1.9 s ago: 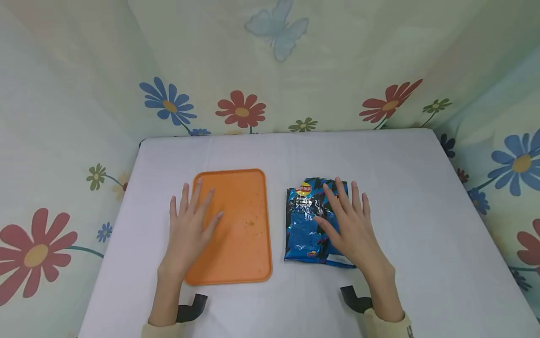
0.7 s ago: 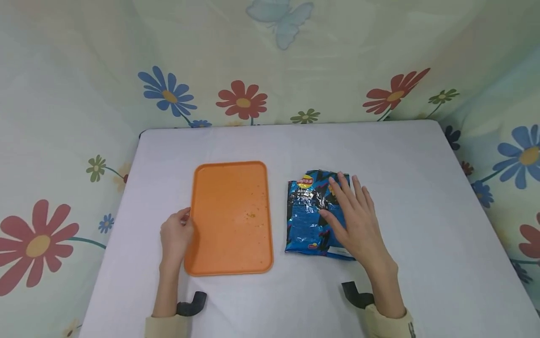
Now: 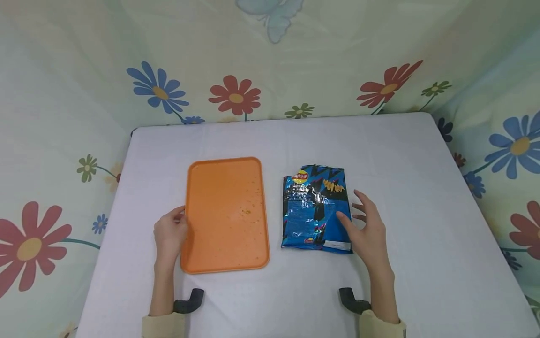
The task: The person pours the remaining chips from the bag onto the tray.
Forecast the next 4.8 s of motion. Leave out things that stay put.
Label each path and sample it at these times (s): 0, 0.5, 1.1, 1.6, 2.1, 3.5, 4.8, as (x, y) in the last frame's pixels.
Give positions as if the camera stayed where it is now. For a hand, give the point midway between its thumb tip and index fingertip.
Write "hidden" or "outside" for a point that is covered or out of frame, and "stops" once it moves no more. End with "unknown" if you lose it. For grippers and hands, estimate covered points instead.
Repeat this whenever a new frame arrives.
blue chip bag: (316, 210) (316, 210) (314, 209) (313, 206) (313, 202) (254, 180) (240, 192)
right hand: (358, 203) (357, 212) (349, 215) (344, 218) (343, 221) (302, 204) (282, 205)

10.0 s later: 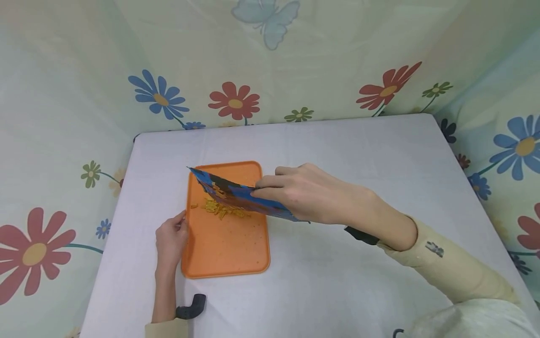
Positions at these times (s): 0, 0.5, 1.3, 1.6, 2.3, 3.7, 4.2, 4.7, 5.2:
blue chip bag: (242, 196) (243, 197) (242, 195) (246, 198) (241, 192) (242, 190) (243, 188) (246, 188) (257, 183)
right hand: (279, 201) (278, 199) (276, 199) (276, 198) (275, 192) (276, 192) (276, 191) (282, 194) (299, 197)

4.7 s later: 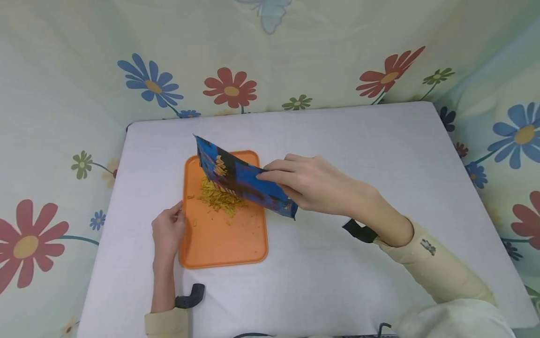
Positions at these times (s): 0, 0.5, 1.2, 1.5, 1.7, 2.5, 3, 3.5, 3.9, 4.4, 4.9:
blue chip bag: (244, 180) (256, 175) (286, 173) (299, 175) (308, 175) (339, 162) (330, 168) (316, 168) (311, 179) (308, 183) (308, 183)
right hand: (281, 186) (299, 188) (323, 187) (336, 190) (345, 190) (373, 181) (359, 190) (328, 198) (302, 204) (288, 209) (285, 209)

